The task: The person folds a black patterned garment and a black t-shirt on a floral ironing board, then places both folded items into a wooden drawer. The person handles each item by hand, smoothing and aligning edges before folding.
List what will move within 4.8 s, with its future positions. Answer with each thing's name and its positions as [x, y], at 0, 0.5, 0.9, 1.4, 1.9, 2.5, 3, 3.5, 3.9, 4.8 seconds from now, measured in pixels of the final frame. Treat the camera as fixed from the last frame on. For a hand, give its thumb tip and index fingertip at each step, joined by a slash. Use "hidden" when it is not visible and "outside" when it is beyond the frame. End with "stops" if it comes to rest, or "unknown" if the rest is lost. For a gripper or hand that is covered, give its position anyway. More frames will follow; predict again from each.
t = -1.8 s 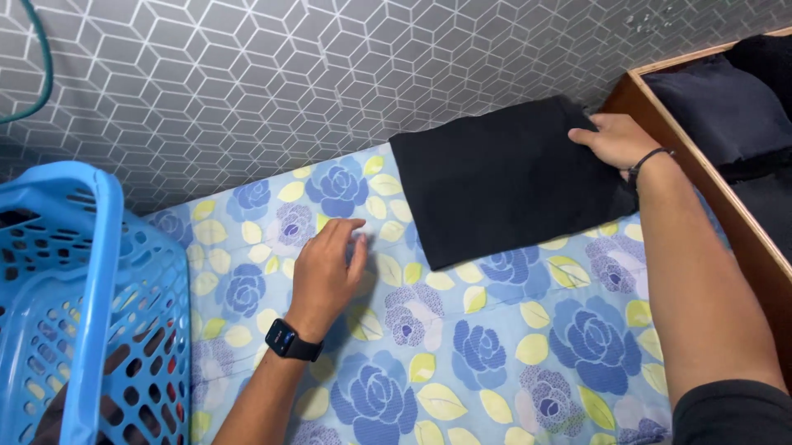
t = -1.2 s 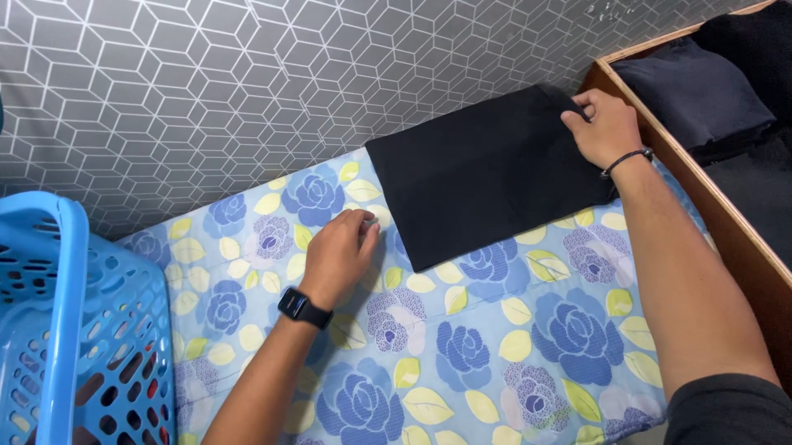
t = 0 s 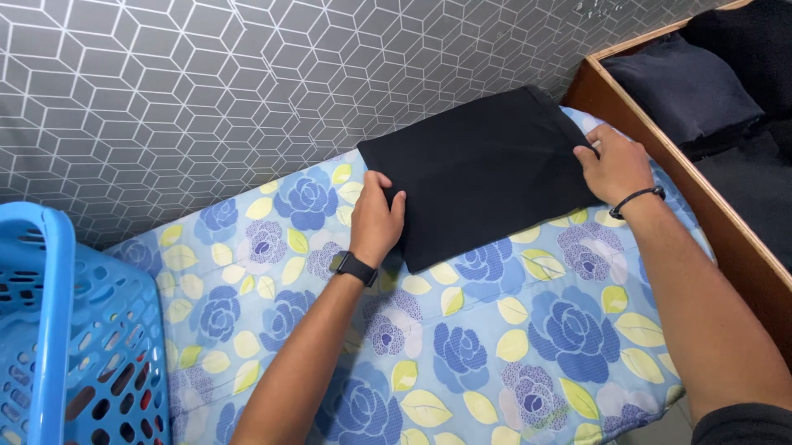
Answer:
plain black folded garment: [476, 176] [395, 233] [391, 240] [391, 242] [380, 240] [388, 236] [385, 237] stops
left hand: [400, 193]/[387, 189] [300, 256]/[289, 245] [269, 213]/[264, 232] [270, 205]/[269, 218] [311, 207]/[294, 193] [383, 244]/[377, 209] [382, 265]/[380, 225] [296, 216]/[282, 201] [275, 196]/[264, 187] [292, 251]/[275, 276]
right hand: [577, 148]/[587, 146] [496, 222]/[500, 211] [462, 193]/[478, 195] [442, 185]/[448, 153] [387, 227]/[391, 186] [416, 228]/[434, 182] [398, 270]/[400, 221] [418, 230]/[440, 178] [404, 213]/[416, 170] [407, 161]/[391, 182]

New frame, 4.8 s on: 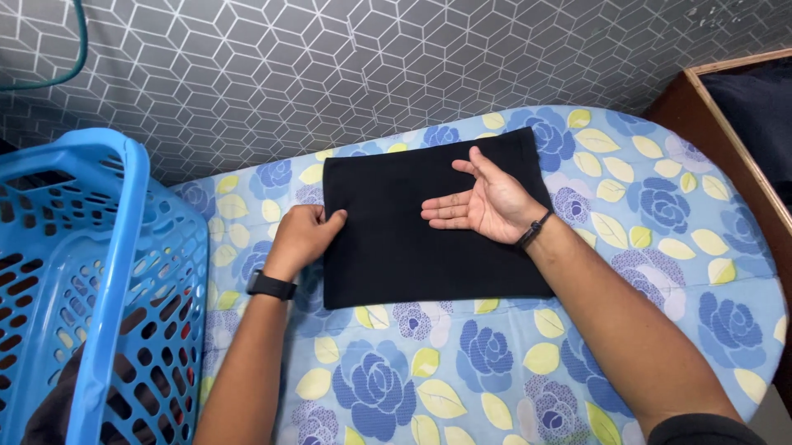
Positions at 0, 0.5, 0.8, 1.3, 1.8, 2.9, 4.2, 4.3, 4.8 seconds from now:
plain black folded garment: [433, 222] [478, 228] [512, 209] [499, 207] [493, 207] [491, 200] [575, 176] [641, 162] outside
left hand: [343, 215]/[323, 236] [461, 168]/[437, 183] [534, 163]/[513, 175] [490, 218]/[476, 175] [490, 229]/[479, 181] [431, 149]/[416, 128] [534, 155]/[536, 156] [578, 146]/[587, 139] outside
right hand: [474, 142]/[451, 163] [486, 140]/[448, 169] [518, 126]/[501, 174] [500, 156]/[518, 128] [520, 213]/[524, 162] [440, 264]/[432, 213] [596, 149]/[584, 145] [660, 139]/[627, 144] outside

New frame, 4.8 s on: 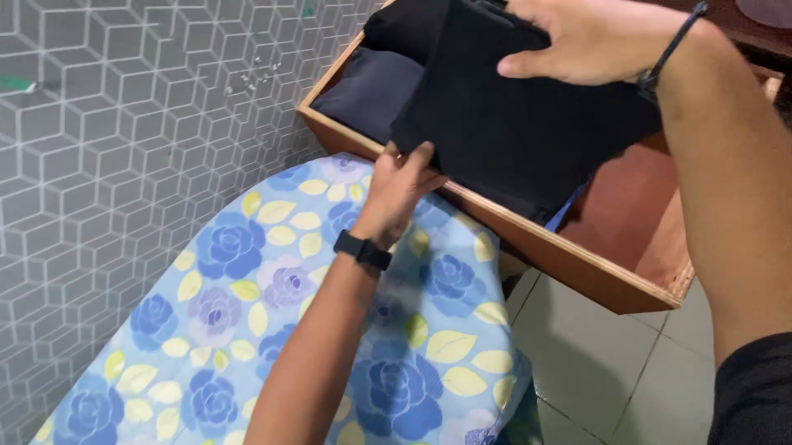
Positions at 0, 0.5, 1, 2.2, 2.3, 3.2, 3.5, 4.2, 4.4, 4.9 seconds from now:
plain black folded garment: [514, 111] [526, 133] [531, 140] [525, 149] [522, 149] [508, 139] stops
left hand: [427, 144]/[425, 136] [454, 154]/[453, 142] [428, 146]/[443, 140] [508, 218]/[478, 172] [505, 216]/[475, 172] [505, 210]/[494, 166] [504, 211]/[492, 172] [505, 208]/[495, 164] [497, 198]/[490, 161] [452, 160]/[423, 131]
right hand: [504, 63]/[484, 23] [514, 91]/[518, 81] [524, 107]/[514, 74] [476, 141]/[470, 119] [474, 141]/[469, 118] [609, 53]/[642, 53] [584, 52]/[609, 35] [476, 53]/[481, 29] [461, 56]/[472, 20] [443, 77]/[452, 61]

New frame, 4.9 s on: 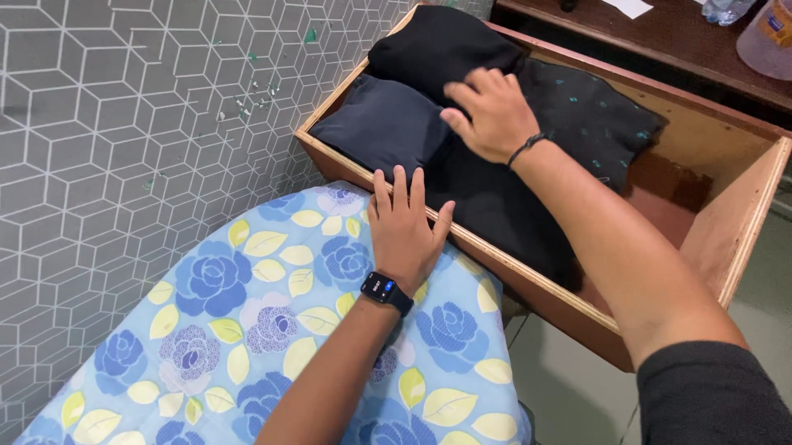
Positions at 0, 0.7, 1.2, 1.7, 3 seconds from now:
left hand: [450, 205]/[419, 172] [393, 179]/[392, 159] [393, 183]/[387, 151] [393, 185]/[389, 150] [459, 215]/[452, 187]
right hand: [442, 115]/[452, 98] [471, 105]/[485, 93] [499, 141]/[515, 111] [628, 109]/[681, 127] [608, 112]/[619, 138]

